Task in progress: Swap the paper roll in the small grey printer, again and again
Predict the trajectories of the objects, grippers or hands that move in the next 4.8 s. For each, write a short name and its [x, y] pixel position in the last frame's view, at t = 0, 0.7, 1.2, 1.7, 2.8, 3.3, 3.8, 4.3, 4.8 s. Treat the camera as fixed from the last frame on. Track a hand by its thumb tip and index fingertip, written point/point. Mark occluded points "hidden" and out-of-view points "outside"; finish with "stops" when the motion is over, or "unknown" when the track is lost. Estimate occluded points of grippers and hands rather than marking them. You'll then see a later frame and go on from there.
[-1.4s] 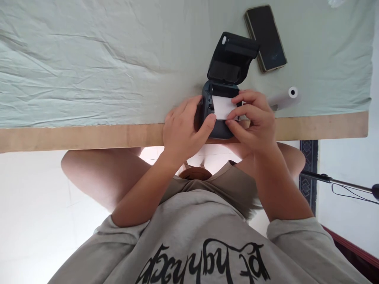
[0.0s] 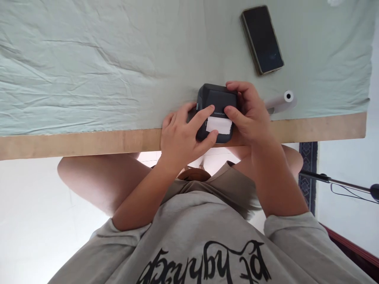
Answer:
paper roll with wide black core: [219, 125] [219, 125] [219, 125] [219, 125] [221, 110] [270, 110] [249, 105] [252, 104] [252, 104]
left hand: [215, 130]/[211, 108] [211, 145]/[201, 105] [216, 145]/[200, 104] [215, 137]/[199, 104] [200, 125]/[200, 105] [204, 127]/[200, 105] stops
right hand: [225, 112]/[226, 89] [233, 107]/[235, 88] [234, 107]/[235, 89] [223, 120]/[235, 87] [222, 110]/[217, 91] [252, 108]/[259, 111] [235, 113]/[253, 92] [273, 107]/[300, 86] [274, 109]/[298, 89]

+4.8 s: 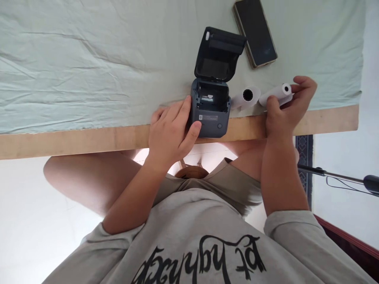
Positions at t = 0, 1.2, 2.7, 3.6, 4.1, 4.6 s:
paper roll with narrow core: [276, 95] [209, 93] [212, 117] stops
right hand: [267, 103]/[290, 82] [214, 93]/[213, 92] [236, 110]/[232, 124] [218, 103]/[229, 128] [231, 112]/[234, 131] [238, 113]/[228, 128]

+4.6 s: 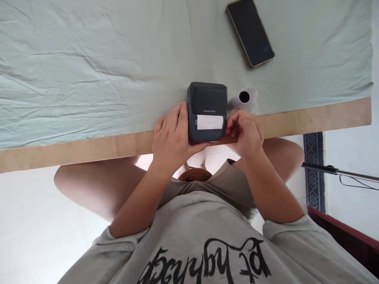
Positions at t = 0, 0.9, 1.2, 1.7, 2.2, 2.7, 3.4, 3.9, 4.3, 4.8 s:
paper roll with narrow core: [210, 122] [210, 122] [210, 122] [210, 122] [210, 122] [210, 122] [206, 109] [224, 93] [291, 101] [277, 87]
left hand: [207, 143]/[186, 104] [209, 142]/[187, 103] [211, 142]/[186, 102] [211, 140]/[188, 101] [209, 141]/[190, 103] [201, 128]/[186, 102] [200, 128]/[187, 103] [188, 132]/[187, 104] [193, 129]/[187, 103] [194, 129]/[187, 102]
right hand: [236, 115]/[227, 131] [227, 119]/[231, 130] [226, 116]/[232, 129] [223, 109]/[233, 127] [224, 113]/[232, 128] [221, 114]/[236, 123] [209, 103]/[207, 100] [238, 101]/[231, 79] [274, 100]/[284, 99] [269, 97]/[287, 71]

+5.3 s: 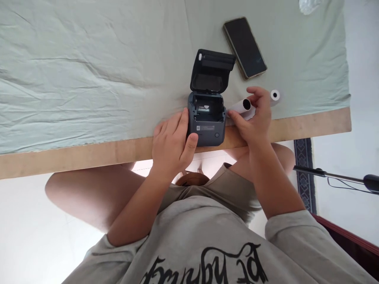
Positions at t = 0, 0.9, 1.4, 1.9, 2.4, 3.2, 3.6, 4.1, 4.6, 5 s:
paper roll with wide black core: [240, 108] [222, 102] [208, 112] [211, 130] stops
left hand: [197, 136]/[189, 109] [203, 136]/[188, 110] [201, 133]/[188, 111] [204, 134]/[189, 111] [206, 137]/[188, 111] [209, 143]/[188, 109] [208, 149]/[187, 111] [212, 149]/[187, 109] [211, 148]/[190, 111] [210, 141]/[190, 110]
right hand: [228, 114]/[244, 92] [220, 112]/[223, 101] [217, 118]/[210, 120] [226, 127]/[228, 104] [233, 104]/[233, 86] [231, 110]/[222, 93] [228, 108]/[220, 93] [224, 114]/[219, 92] unknown

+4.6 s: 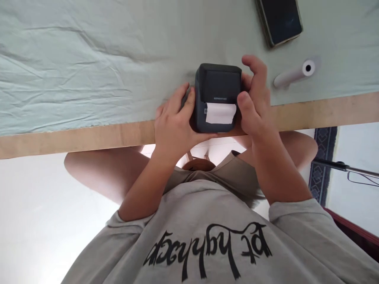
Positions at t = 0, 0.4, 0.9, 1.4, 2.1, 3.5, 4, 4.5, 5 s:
small grey printer: [218, 98] [216, 103] [217, 102] [216, 107] [217, 104] [218, 103] [216, 104] stops
paper roll with wide black core: [221, 113] [221, 113] [221, 113] [221, 104] [278, 105] [255, 84] stops
paper roll with narrow core: [296, 74] [296, 74] [296, 74] [296, 74] [296, 74] [294, 80] [283, 87] [287, 90] [225, 83]
left hand: [218, 137]/[196, 95] [218, 129]/[197, 93] [216, 126]/[196, 93] [205, 121]/[197, 94] [206, 124]/[197, 94] [207, 121]/[197, 94] stops

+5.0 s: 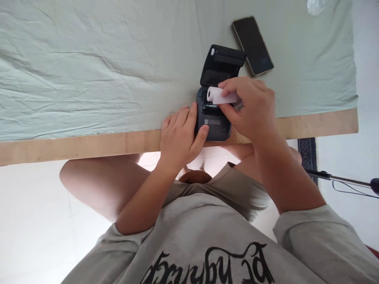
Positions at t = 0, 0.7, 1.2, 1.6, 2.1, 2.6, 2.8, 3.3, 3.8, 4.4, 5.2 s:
paper roll with narrow core: [222, 95] [216, 113] [218, 124] [218, 124] [218, 124] [218, 124] [218, 124] [218, 124] [218, 124] [216, 111] [218, 113]
left hand: [208, 125]/[198, 105] [208, 120]/[199, 107] [207, 128]/[197, 107] [207, 128]/[196, 107] [211, 127]/[210, 107] [217, 132]/[199, 104] [218, 143]/[199, 107] [221, 139]/[199, 107] [217, 134]/[197, 106] [210, 126]/[197, 107] [204, 130]/[200, 107]
right hand: [222, 105]/[218, 100] [215, 128]/[219, 133] [236, 94]/[239, 65] [245, 102]/[243, 98] [225, 106]/[238, 130] [234, 111]/[239, 132] [236, 111]/[241, 129] [236, 111]/[234, 126] [226, 116]/[238, 124] [223, 105]/[221, 100] [225, 107]/[217, 103]

